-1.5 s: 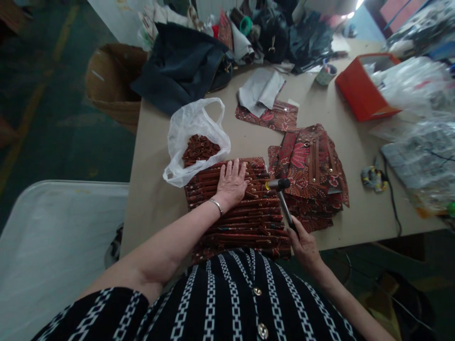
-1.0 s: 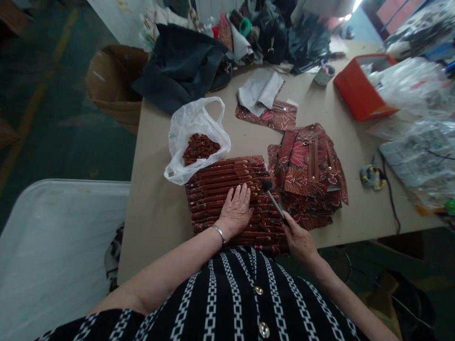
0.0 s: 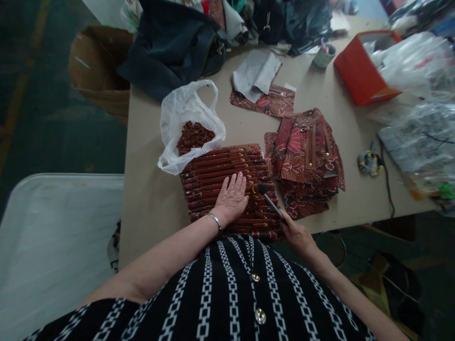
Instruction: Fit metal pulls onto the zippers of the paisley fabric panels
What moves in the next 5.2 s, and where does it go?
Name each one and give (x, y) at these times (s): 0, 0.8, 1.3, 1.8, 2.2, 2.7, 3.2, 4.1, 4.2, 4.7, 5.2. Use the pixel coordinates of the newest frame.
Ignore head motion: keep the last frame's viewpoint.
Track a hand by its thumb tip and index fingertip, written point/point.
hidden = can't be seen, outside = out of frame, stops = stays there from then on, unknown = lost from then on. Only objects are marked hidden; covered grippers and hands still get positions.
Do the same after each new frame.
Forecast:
small mallet with yellow and black head: (274, 207) (291, 187) (286, 188) (281, 184) (279, 181) (283, 193) (283, 193) (283, 188) (282, 188) (282, 186) (288, 194)
right hand: (283, 225)/(280, 210) (292, 210)/(293, 199) (289, 209)/(289, 199) (287, 200)/(284, 188) (270, 189)/(265, 189) (252, 226)/(257, 204) (250, 219)/(253, 199) (291, 198)/(289, 189) (291, 194)/(290, 186) (287, 200)/(290, 190) (293, 216)/(289, 211)

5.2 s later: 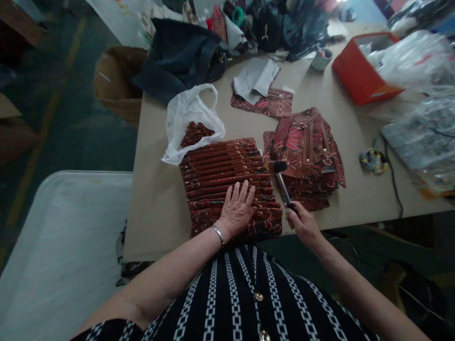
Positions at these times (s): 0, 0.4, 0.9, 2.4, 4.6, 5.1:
small mallet with yellow and black head: (284, 189) (274, 204) (278, 205) (291, 221) (355, 184) (355, 184)
scissors with cloth-wrapped yellow handles: (373, 159) (373, 159) (373, 159) (373, 159) hidden (279, 213)
left hand: (254, 209)/(253, 190) (251, 208)/(248, 192) (251, 207)/(249, 192) (251, 220)/(253, 205) (248, 219)/(252, 205) (246, 190)/(250, 181)
right hand: (288, 209)/(285, 205) (284, 219)/(280, 214) (286, 221)/(282, 214) (298, 237)/(294, 232) unknown

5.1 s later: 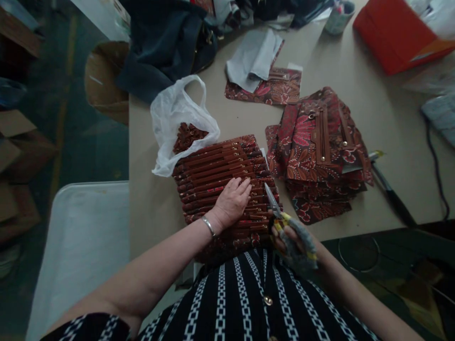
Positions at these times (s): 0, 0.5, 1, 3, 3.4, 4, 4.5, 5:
scissors with cloth-wrapped yellow handles: (287, 227) (272, 223) (270, 221) (275, 214) (277, 210) (298, 199) stops
left hand: (248, 200)/(252, 189) (248, 198)/(251, 186) (248, 198)/(251, 186) (247, 198)/(252, 186) (247, 196)/(250, 186) (250, 179)/(248, 180) stops
right hand: (285, 228)/(272, 212) (273, 215)/(260, 212) (272, 213)/(260, 211) (275, 207)/(262, 210) (270, 207)/(260, 208) stops

